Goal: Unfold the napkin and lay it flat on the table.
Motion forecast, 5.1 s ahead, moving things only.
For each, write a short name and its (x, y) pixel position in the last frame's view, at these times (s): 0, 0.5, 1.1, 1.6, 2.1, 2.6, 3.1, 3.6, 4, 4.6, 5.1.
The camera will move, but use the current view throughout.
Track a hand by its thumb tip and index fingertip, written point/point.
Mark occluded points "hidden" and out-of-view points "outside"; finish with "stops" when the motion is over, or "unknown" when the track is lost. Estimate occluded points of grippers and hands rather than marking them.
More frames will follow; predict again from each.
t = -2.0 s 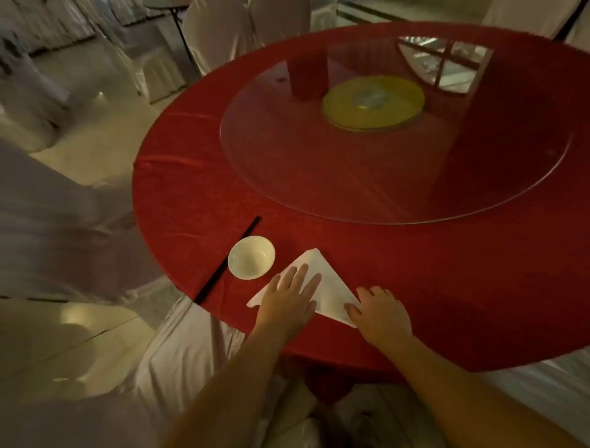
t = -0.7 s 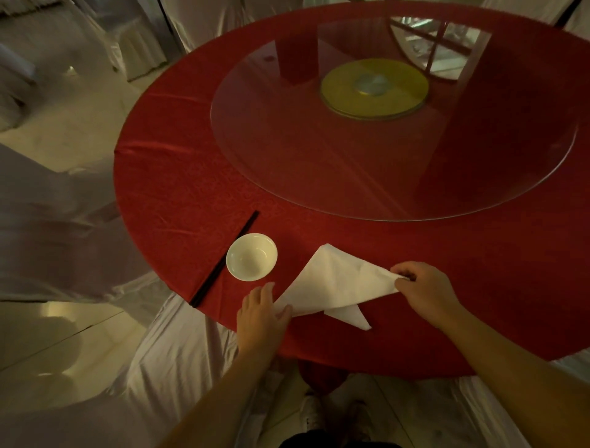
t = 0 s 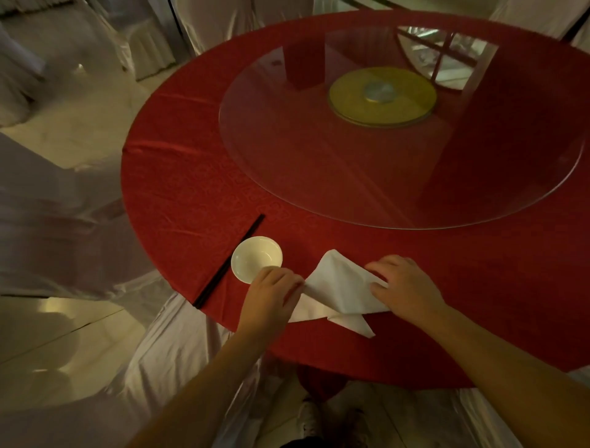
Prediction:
white cloth napkin: (336, 291) (339, 295) (362, 256) (380, 261) (441, 282) (555, 370) outside (461, 361) (413, 270) (404, 264) (409, 260)
left hand: (300, 286)/(302, 281) (311, 256)/(313, 250) (311, 203)/(313, 199) (310, 187)/(313, 179) (293, 187)/(289, 175) (263, 216)/(262, 194) (180, 274)/(184, 222) (292, 197)/(294, 191) (317, 176)/(316, 176) (313, 183)/(309, 173) (395, 285)/(385, 265)
right hand: (373, 282)/(367, 262) (333, 266)/(337, 271) (425, 244)/(430, 245) (511, 272)/(528, 291) outside outside unknown

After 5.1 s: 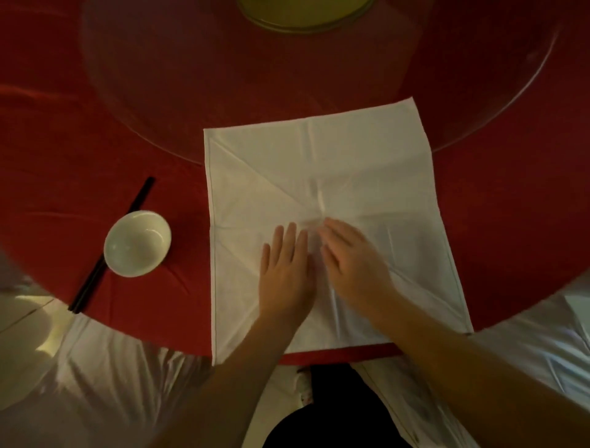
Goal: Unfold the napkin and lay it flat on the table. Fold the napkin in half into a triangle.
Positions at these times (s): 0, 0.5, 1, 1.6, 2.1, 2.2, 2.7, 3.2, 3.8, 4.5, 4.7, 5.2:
white cloth napkin: (324, 222) (326, 233) (324, 233) (326, 219) (321, 224) (323, 223) (317, 211) (324, 210) (325, 204) (315, 215) (321, 210) (327, 250)
left hand: (311, 254)/(302, 228) (306, 292)/(289, 258) (277, 292)/(255, 257) (321, 258)/(307, 221) (262, 240)/(244, 217) (263, 239)/(245, 217) (296, 181)/(284, 160) (262, 155)/(253, 135) (260, 151)/(241, 131) (220, 227)/(192, 207) (221, 227)/(188, 210) (223, 252)/(222, 238)
right hand: (325, 246)/(323, 229) (332, 289)/(340, 259) (400, 270)/(428, 240) (305, 248)/(313, 225) (374, 219)/(401, 190) (381, 216)/(413, 187) (317, 173)/(319, 151) (362, 149)/(379, 131) (355, 134)/(371, 117) (209, 127)/(204, 130) (209, 120)/(204, 125) (348, 210)/(344, 206)

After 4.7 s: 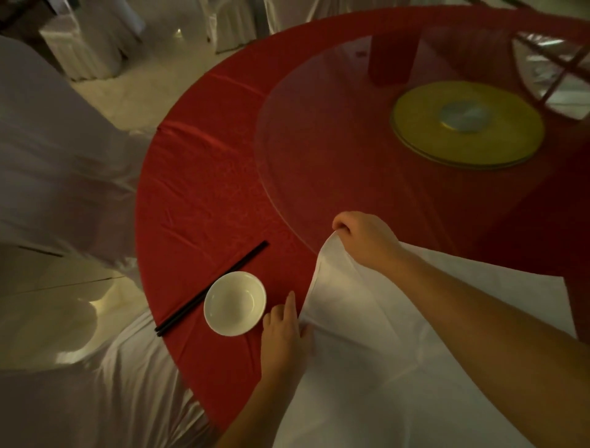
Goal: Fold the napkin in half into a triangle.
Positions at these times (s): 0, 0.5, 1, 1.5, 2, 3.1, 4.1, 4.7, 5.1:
white cloth napkin: (419, 360) (417, 415) outside outside outside outside outside outside outside
left hand: (308, 319)/(285, 289) (302, 348)/(306, 332) outside/(342, 445) outside outside/(260, 444) outside (241, 405)/(241, 400) outside/(349, 408) outside/(421, 392)
right hand: (342, 225)/(334, 226) (460, 388)/(458, 385) outside outside outside outside outside outside (408, 425)/(407, 377)

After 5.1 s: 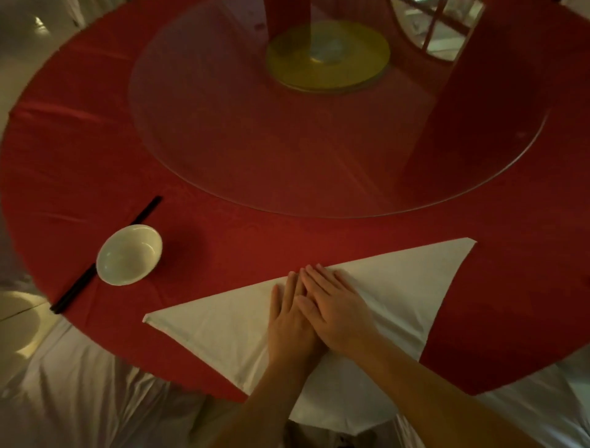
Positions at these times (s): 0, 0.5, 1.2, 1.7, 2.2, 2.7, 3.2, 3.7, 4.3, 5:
white cloth napkin: (355, 328) (342, 331) (333, 327) (335, 335) (332, 335) (302, 352) (326, 362) (346, 371) (353, 366) (388, 319)
left hand: (331, 315)/(315, 274) (321, 306)/(303, 276) (207, 312)/(169, 301) (202, 311)/(162, 301) (175, 314)/(167, 321) (158, 297)/(161, 299) (144, 350)/(173, 313) (163, 366)/(191, 339) (204, 257)/(224, 266) (492, 194)/(469, 208)
right hand: (299, 296)/(301, 267) (330, 301)/(331, 270) (418, 245)/(430, 216) (424, 243)/(438, 211) (319, 408)/(334, 373) (260, 431)/(292, 410) (295, 423)/(307, 422) (304, 407)/(332, 412) (347, 447)/(357, 435) outside

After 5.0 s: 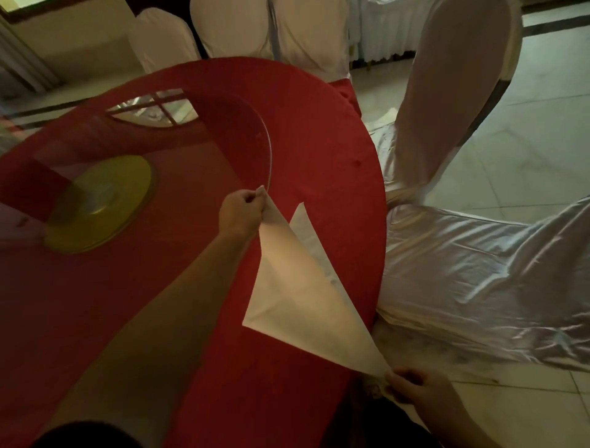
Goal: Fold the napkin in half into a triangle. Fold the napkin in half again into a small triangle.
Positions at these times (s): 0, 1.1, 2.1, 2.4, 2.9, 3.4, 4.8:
white cloth napkin: (304, 296) (311, 299) (308, 287) (308, 293) (308, 297) (309, 297) (299, 282)
left hand: (264, 187)/(266, 201) (304, 202)/(291, 205) (309, 310)/(270, 307) (309, 302)/(259, 305) (305, 302)/(254, 304) (326, 375)/(329, 384) (259, 360)/(237, 359)
right hand: (384, 384)/(384, 383) (376, 385)/(387, 377) (270, 311)/(258, 298) (283, 281)/(272, 262) (290, 237)/(282, 213) (286, 250)/(277, 246) (330, 235)/(330, 233)

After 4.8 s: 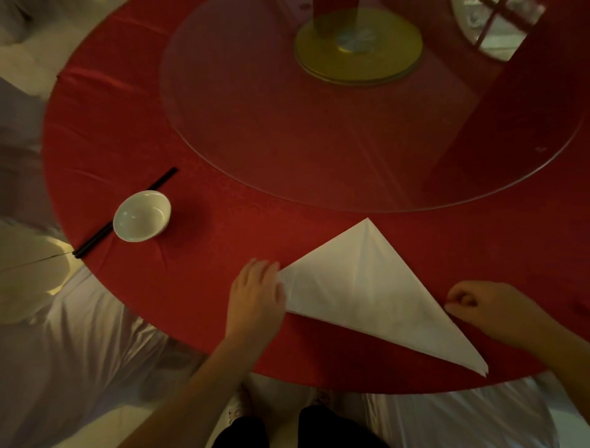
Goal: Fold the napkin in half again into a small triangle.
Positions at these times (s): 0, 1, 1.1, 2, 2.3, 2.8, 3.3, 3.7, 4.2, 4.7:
white cloth napkin: (369, 291) (367, 290) (366, 290) (361, 287) (355, 288) (355, 287) (355, 284) (367, 287) (399, 286) (402, 288)
left hand: (279, 281)/(272, 258) (308, 300)/(267, 272) (305, 304)/(259, 276) (320, 309)/(312, 269) (316, 313)/(304, 270) (260, 288)/(246, 277) (263, 290)/(252, 294) (292, 279)/(291, 279) (449, 329)/(456, 307) (424, 361)/(443, 331)
right hand: (445, 308)/(447, 306) (353, 242)/(364, 214) (352, 241)/(367, 212) (340, 307)/(348, 280) (393, 313)/(420, 291) (398, 353)/(442, 344) (409, 347)/(449, 340) (389, 340)/(425, 322) (431, 344)/(425, 317) (460, 346)/(457, 334)

